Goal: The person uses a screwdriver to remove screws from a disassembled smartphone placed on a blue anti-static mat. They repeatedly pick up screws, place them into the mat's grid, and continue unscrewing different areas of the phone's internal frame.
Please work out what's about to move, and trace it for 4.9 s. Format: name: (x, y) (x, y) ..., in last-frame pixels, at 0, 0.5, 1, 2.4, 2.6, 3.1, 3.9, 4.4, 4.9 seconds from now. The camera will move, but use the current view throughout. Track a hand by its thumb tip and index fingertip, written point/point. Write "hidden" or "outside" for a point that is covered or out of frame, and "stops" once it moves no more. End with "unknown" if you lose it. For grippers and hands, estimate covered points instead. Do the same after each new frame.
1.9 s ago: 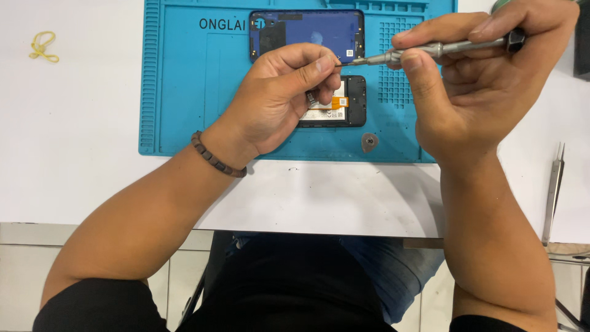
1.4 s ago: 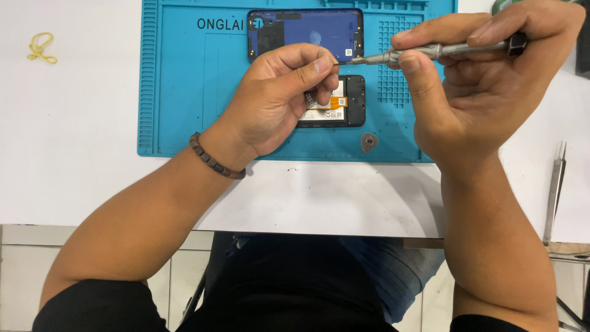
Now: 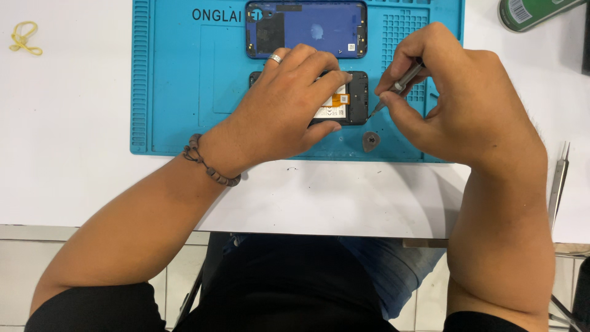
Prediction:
silver precision screwdriver: (402, 84) (401, 90) (398, 93) (399, 88) (400, 89) (398, 87) (400, 86) (410, 70) (396, 86)
left hand: (338, 130)/(345, 77) (339, 130)/(343, 80) (339, 130)/(345, 80) (338, 131)/(347, 69) (339, 130)/(348, 65) (338, 129)/(350, 63) (337, 131)/(348, 69) stops
right hand: (390, 97)/(401, 69) (384, 101)/(404, 81) (378, 100)/(402, 82) (394, 106)/(400, 77) (374, 102)/(407, 80) (391, 107)/(396, 76) (375, 104)/(407, 71) (392, 76)/(419, 50) (374, 79)/(404, 76)

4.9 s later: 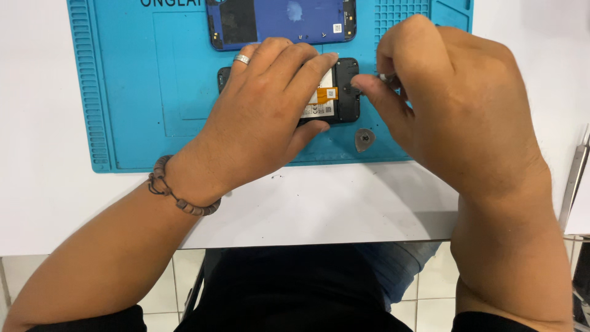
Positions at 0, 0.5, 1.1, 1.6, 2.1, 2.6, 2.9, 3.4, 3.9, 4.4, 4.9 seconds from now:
silver precision screwdriver: (389, 78) (396, 69) (396, 72) (395, 71) (396, 68) (452, 20) outside outside outside outside outside
left hand: (325, 130)/(329, 58) (324, 129)/(331, 61) (322, 131)/(328, 64) (325, 130)/(330, 67) (324, 131)/(329, 68) (329, 125)/(327, 69) (311, 97)/(306, 41) (314, 101)/(314, 50) (274, 114)/(270, 62) (315, 53)/(317, 45) (334, 25)/(335, 35)
right hand: (363, 70)/(398, 66) (383, 74)/(405, 63) (394, 86)/(397, 63) (399, 87)/(396, 63) (392, 78)/(398, 53) (431, 28)/(455, 14) outside outside outside outside outside

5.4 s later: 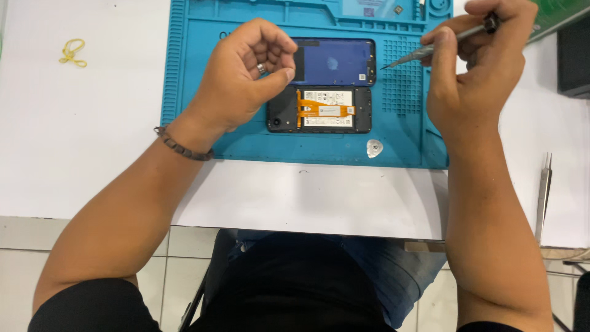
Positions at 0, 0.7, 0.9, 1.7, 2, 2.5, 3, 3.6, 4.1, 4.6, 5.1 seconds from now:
silver precision screwdriver: (437, 46) (356, 51) (359, 53) (348, 67) (330, 94) (324, 103) (321, 109) (304, 115) (307, 113) (312, 111) (314, 112)
left hand: (291, 67)/(291, 52) (286, 73)/(284, 49) (289, 76)/(286, 52) (294, 86)/(293, 63) (284, 108)/(283, 88) (288, 124)/(289, 100) stops
right hand: (451, 29)/(472, 14) (360, 35)/(400, 24) (359, 40)/(398, 27) (338, 59)/(377, 49) (322, 88)/(339, 76) (315, 99)/(325, 84) (306, 109)/(316, 95) (276, 136)/(303, 102) (300, 119)/(304, 101) (307, 117)/(311, 100) (296, 120)/(312, 102)

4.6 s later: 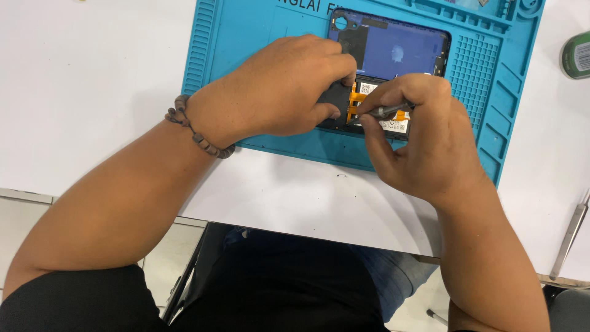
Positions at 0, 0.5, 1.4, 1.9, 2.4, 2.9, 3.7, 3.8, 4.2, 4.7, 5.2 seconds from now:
silver precision screwdriver: (383, 112) (382, 111) (381, 114) (381, 113) (378, 117) (384, 112) (502, 46) (496, 46) (479, 51) (486, 65) (483, 67)
opened black smartphone with exposed battery: (366, 106) (366, 106) (366, 106) (366, 106) (366, 106) (366, 106) (371, 110) (381, 117) stops
left hand: (335, 119)/(345, 86) (337, 120)/(344, 87) (336, 121)/(343, 87) (336, 122)/(343, 88) (337, 120)/(344, 87) (339, 120)/(344, 88) (343, 104)/(342, 67) (351, 109)/(347, 75) (354, 94)/(347, 70) (376, 96)/(383, 79) (376, 99)/(373, 99)
right hand: (371, 116)/(392, 100) (353, 116)/(385, 101) (340, 128)/(392, 102) (366, 124)/(384, 96) (347, 115)/(385, 106) (344, 120)/(396, 99) (493, 34)/(533, 21) (484, 38)/(521, 23) (466, 42)/(501, 22) (491, 47)/(548, 38) (486, 50)/(544, 40)

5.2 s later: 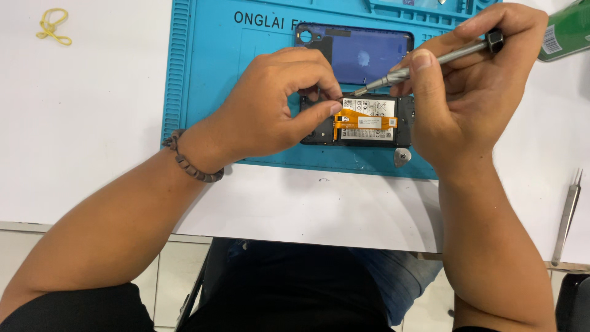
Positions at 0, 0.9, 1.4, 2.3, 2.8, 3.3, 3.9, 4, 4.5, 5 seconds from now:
silver precision screwdriver: (424, 65) (409, 76) (376, 91) (366, 100) (365, 100) (368, 100) (367, 99) (369, 98) (364, 99) (369, 95)
left hand: (336, 104)/(333, 105) (335, 109)/(334, 87) (318, 121)/(317, 100) (316, 119)/(312, 104) stops
right hand: (425, 49)/(470, 35) (396, 70)/(445, 54) (361, 91)/(383, 67) (335, 110)/(364, 85) (353, 104)/(369, 89) (330, 106)/(378, 90) (345, 97)/(372, 90) (332, 101)/(380, 89) (351, 106)/(361, 87) (344, 105)/(367, 79)

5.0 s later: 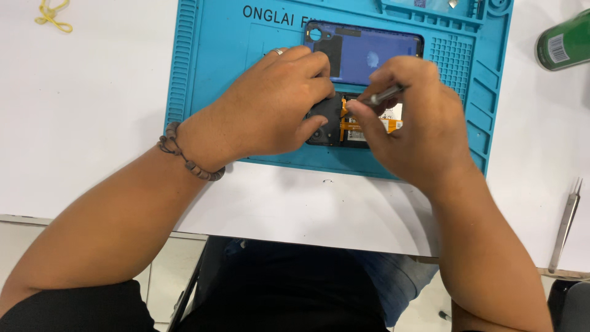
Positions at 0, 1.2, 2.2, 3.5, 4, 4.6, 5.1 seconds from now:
silver precision screwdriver: (380, 97) (437, 64) (443, 64) (426, 61) (440, 61) (397, 74) (390, 77)
left hand: (322, 123)/(318, 104) (352, 94)/(343, 80) (351, 83)/(349, 82) (344, 73)/(343, 70) (327, 48)/(310, 71) (331, 74)/(326, 77) (330, 85)/(323, 87)
right hand: (353, 106)/(379, 80) (419, 48)/(485, 40) (434, 51)/(493, 39) (413, 57)/(476, 58) (433, 47)/(490, 40) (382, 70)/(416, 49) (377, 76)/(406, 55)

